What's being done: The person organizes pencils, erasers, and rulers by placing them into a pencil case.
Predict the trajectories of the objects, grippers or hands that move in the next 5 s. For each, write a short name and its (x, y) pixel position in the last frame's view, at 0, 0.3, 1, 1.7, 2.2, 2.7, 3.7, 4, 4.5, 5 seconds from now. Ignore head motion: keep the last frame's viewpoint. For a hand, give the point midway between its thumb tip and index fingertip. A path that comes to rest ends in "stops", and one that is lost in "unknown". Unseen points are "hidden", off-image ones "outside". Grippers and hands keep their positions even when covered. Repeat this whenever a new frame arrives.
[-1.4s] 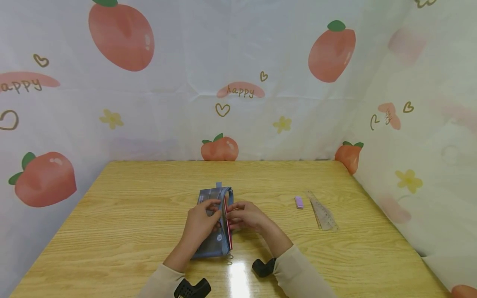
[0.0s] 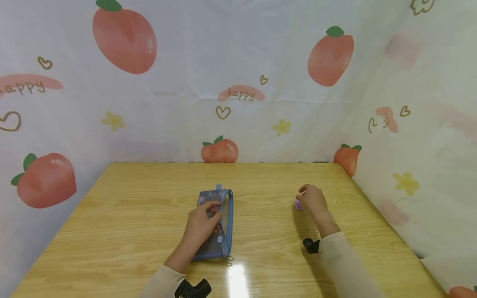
purple eraser: (298, 204) (297, 203) (287, 205) (276, 206) (258, 211) (238, 221) (225, 223) (225, 224) hidden hidden
right hand: (295, 195) (296, 199) (285, 203) (275, 203) (256, 209) (236, 219) (222, 228) (225, 227) (302, 203) (318, 214)

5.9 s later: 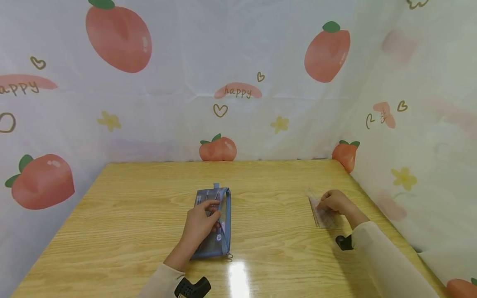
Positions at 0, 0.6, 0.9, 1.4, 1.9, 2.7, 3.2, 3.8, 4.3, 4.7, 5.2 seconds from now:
long clear set square ruler: (317, 210) (309, 213) (285, 215) (257, 220) (243, 221) (236, 223) (226, 219) (225, 219) hidden hidden hidden
right hand: (319, 207) (303, 201) (279, 205) (254, 210) (238, 212) (232, 210) (226, 210) (221, 210) (221, 212) (234, 208) (309, 201)

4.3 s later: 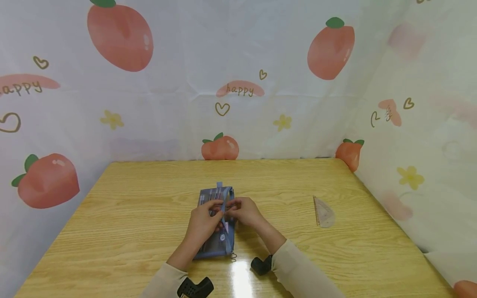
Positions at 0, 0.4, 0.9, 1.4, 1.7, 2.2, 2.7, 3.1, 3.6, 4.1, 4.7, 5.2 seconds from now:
translucent protractor: (324, 212) (324, 212) (324, 212) (322, 214) (322, 214) (321, 215) (311, 215) (301, 215) (290, 217) (275, 219) (249, 218) (234, 219)
right hand: (223, 211) (236, 207) (312, 201) (322, 213) (324, 212) (325, 208) (315, 207) (307, 208) (296, 212) (281, 211) (255, 211) (239, 212)

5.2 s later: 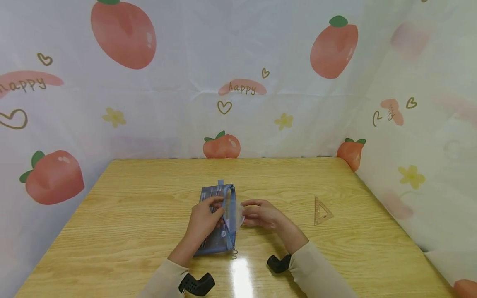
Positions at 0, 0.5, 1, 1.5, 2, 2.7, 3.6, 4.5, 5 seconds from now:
small brownish set square: (321, 211) (321, 211) (321, 211) (321, 211) (321, 211) (322, 211) (320, 209) (309, 214) (292, 214)
right hand: (240, 210) (234, 212) (228, 213) (241, 210) (296, 199) (326, 212) (326, 210) (311, 208) (297, 207)

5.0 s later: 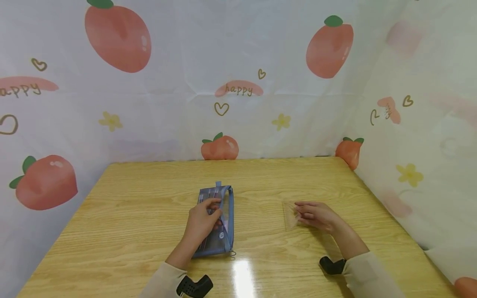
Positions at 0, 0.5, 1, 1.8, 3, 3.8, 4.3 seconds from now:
small brownish set square: (291, 215) (275, 213) (259, 215) (237, 216) (228, 215) hidden hidden
left hand: (218, 207) (218, 207) (217, 206) (218, 206) (218, 207) (227, 215) (231, 213)
right hand: (297, 208) (281, 205) (265, 205) (241, 209) (233, 209) (247, 205) (249, 204)

